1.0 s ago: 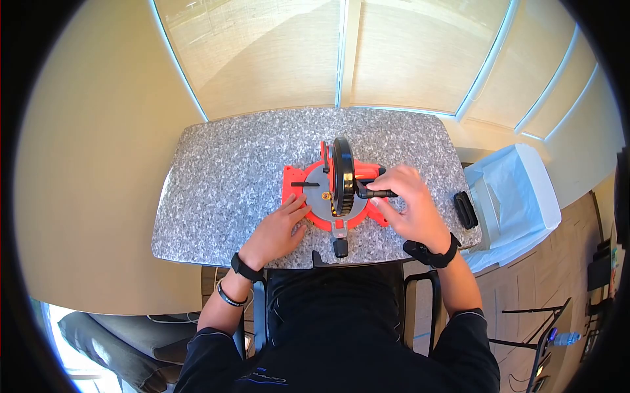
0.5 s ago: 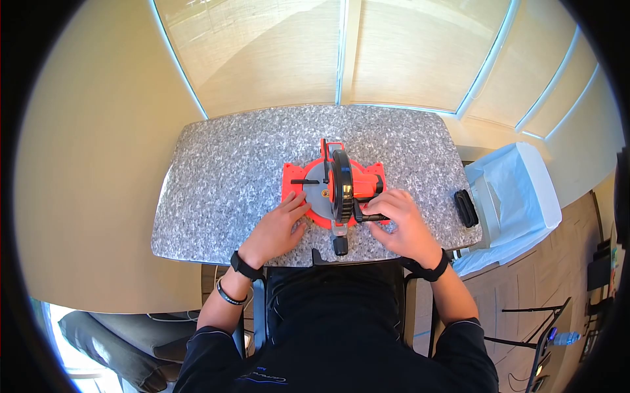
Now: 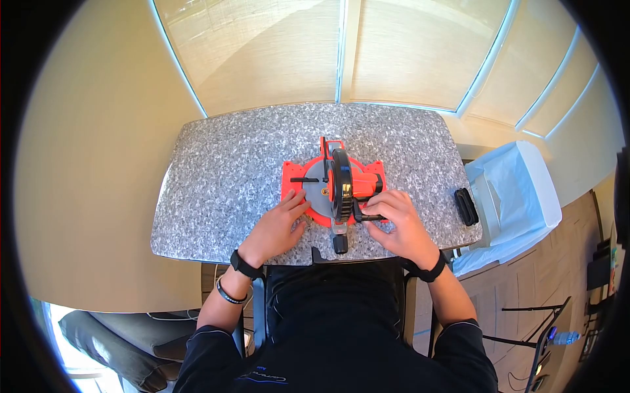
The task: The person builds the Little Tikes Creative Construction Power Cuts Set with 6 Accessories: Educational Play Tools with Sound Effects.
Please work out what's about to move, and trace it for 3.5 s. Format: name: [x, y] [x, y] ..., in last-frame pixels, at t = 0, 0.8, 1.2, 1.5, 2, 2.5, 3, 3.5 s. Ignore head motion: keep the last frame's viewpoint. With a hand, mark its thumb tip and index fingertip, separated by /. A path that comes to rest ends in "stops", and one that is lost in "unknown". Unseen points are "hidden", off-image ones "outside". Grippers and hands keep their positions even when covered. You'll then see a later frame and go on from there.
black and red toy miter saw arm: [345, 186] [345, 165] [345, 155] stops
small black stapler-like object: [466, 206] [466, 206] [466, 206] [466, 206] [466, 206] [465, 206] [464, 206] [453, 199]
right hand: [369, 223]/[369, 213] [383, 180]/[376, 160] [382, 160]/[378, 141] [381, 163]/[377, 143] [418, 168]/[420, 148] [465, 201]/[473, 197] [464, 221]/[473, 220] [462, 219]/[472, 212]

